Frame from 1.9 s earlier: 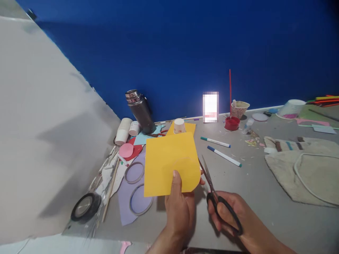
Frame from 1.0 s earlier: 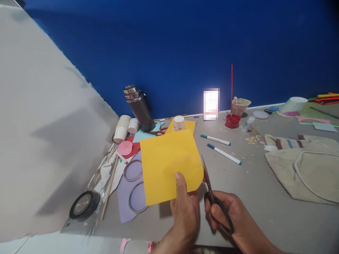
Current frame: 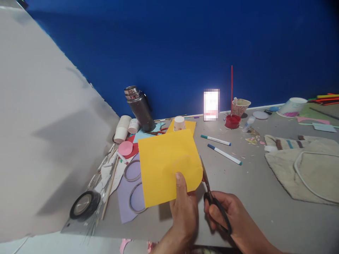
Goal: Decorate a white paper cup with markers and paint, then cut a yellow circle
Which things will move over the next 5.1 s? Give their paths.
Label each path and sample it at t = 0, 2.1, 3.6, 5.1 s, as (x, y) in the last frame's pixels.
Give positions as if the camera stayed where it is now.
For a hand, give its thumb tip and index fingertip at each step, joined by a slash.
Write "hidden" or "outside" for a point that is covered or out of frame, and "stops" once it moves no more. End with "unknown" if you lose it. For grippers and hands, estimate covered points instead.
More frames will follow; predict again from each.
black-handled scissors: (210, 195) (214, 204) (220, 206) (221, 204)
yellow paper sheet: (169, 167) (170, 160) (177, 163) (180, 161)
left hand: (178, 169)/(185, 169) (173, 169)/(173, 163) (182, 174)/(188, 169) (185, 173)/(190, 163)
right hand: (203, 205)/(209, 217) (205, 223)/(219, 229) (210, 225)/(222, 228) (213, 222)/(227, 230)

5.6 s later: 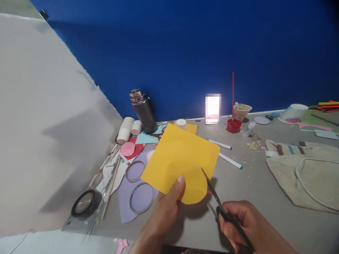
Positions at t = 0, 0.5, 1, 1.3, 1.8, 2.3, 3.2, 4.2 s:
black-handled scissors: (221, 207) (222, 209) (224, 212) (224, 212) (225, 214) (226, 215) (228, 217) (230, 219)
yellow paper sheet: (182, 161) (182, 163) (184, 166) (185, 167) (188, 167) (190, 169) (193, 172) (195, 175)
left hand: (184, 174)/(189, 168) (182, 175)/(185, 164) (182, 177)/(187, 166) (183, 177)/(191, 169) (184, 178)/(193, 169) (187, 182)/(195, 171) (188, 185)/(199, 183) (197, 190)/(209, 189)
right hand: (213, 227)/(227, 235) (217, 233)/(230, 239) (225, 236)/(229, 241) (223, 239)/(231, 244) (226, 242)/(234, 246) (224, 248)/(237, 249) (228, 248)/(243, 248) (231, 253)/(247, 253)

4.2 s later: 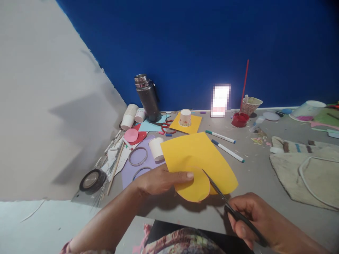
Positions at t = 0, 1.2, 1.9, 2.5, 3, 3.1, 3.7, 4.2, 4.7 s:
black-handled scissors: (227, 205) (230, 206) (231, 205) (231, 206) (230, 206) (230, 205) (225, 196) (222, 190) (218, 185)
left hand: (199, 175)/(209, 177) (198, 178)/(207, 178) (198, 179)/(208, 179) (198, 173)/(206, 176) (198, 165)/(202, 161) (199, 166)/(202, 162) (196, 160)/(200, 157) (192, 158)/(197, 156) (192, 158)/(197, 158)
right hand: (226, 233)/(240, 235) (229, 236)/(239, 235) (233, 240)/(240, 239) (230, 239)/(241, 238) (230, 237)/(241, 239) (229, 236)/(241, 240) (219, 215)/(238, 223) (218, 210)/(234, 214) (222, 199)/(232, 211)

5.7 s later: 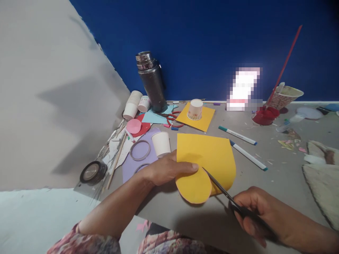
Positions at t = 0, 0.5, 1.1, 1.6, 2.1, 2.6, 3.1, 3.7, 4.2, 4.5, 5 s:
black-handled scissors: (233, 202) (232, 203) (232, 204) (236, 195) (236, 193) (236, 195) (236, 195) (236, 197) (235, 197) stops
yellow paper sheet: (207, 162) (207, 165) (206, 165) (215, 154) (218, 157) (217, 161) (219, 162) (219, 162) (217, 163) (217, 167) (215, 165)
left hand: (202, 169)/(206, 164) (201, 173)/(204, 168) (201, 176)/(205, 171) (204, 170)/(203, 178) (206, 163)/(200, 173) (203, 164)/(199, 173) (202, 164)/(198, 173) (201, 167)/(197, 174) (201, 170)/(198, 175) (201, 170)/(200, 172) (200, 173)/(197, 177)
right hand: (232, 232)/(249, 232) (231, 235)/(248, 236) (232, 235)/(247, 238) (246, 216)/(248, 225) (241, 210)/(246, 221) (242, 212)/(247, 223) (243, 214)/(248, 224) (242, 214)/(250, 225) (242, 216)/(249, 227) (242, 215)/(248, 225) (243, 218)/(250, 229)

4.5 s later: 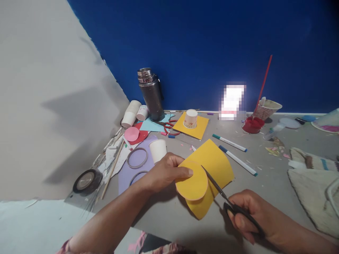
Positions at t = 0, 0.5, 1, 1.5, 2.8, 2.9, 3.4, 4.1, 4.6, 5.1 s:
black-handled scissors: (229, 202) (228, 203) (228, 205) (227, 205) (227, 206) (227, 206) (228, 206) (227, 209) (226, 211) (227, 212)
yellow paper sheet: (211, 172) (210, 170) (209, 174) (208, 176) (208, 181) (208, 181) (208, 184) (210, 191) (209, 198) (210, 201)
left hand: (197, 175)/(196, 178) (195, 178)/(193, 183) (196, 182)/(193, 186) (195, 182)/(192, 186) (194, 183)/(192, 186) (194, 184)/(192, 186) (194, 185)/(193, 187) (194, 191)/(192, 192) (193, 195)/(190, 196) (193, 198)/(189, 197)
right hand: (234, 216)/(242, 230) (235, 219)/(244, 233) (234, 223)/(239, 233) (231, 224)/(240, 234) (231, 227)/(237, 235) (233, 226)/(237, 235) (226, 230)/(237, 237) (227, 234)/(237, 240) (227, 239)/(238, 243) (226, 241)/(237, 246)

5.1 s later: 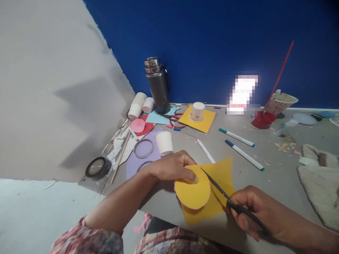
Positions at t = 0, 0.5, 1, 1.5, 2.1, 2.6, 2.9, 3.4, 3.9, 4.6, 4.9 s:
black-handled scissors: (231, 202) (232, 190) (232, 192) (232, 193) (231, 196) (231, 197) (231, 197) (237, 184) (242, 156) (228, 168) (227, 168)
yellow paper circle: hidden (198, 166) (197, 170) (196, 171) (195, 176) (196, 179) (195, 180) (199, 177) (214, 167) (202, 154) (201, 154)
left hand: (199, 186)/(194, 185) (206, 162)/(199, 171) (206, 164)/(200, 172) (206, 166)/(200, 174) (205, 173)/(201, 178) (207, 177)/(203, 181) (207, 179)/(202, 183) (208, 174)/(203, 178) (230, 165)/(218, 164) (215, 147)/(209, 155) (213, 147)/(209, 153)
right hand: (230, 227)/(239, 232) (235, 202)/(242, 217) (235, 205)/(239, 219) (236, 208)/(241, 220) (237, 212)/(241, 223) (235, 214)/(240, 222) (234, 214)/(241, 224) (238, 197)/(237, 209) (220, 173)/(227, 167) (230, 175)/(229, 192) (228, 177)/(231, 192)

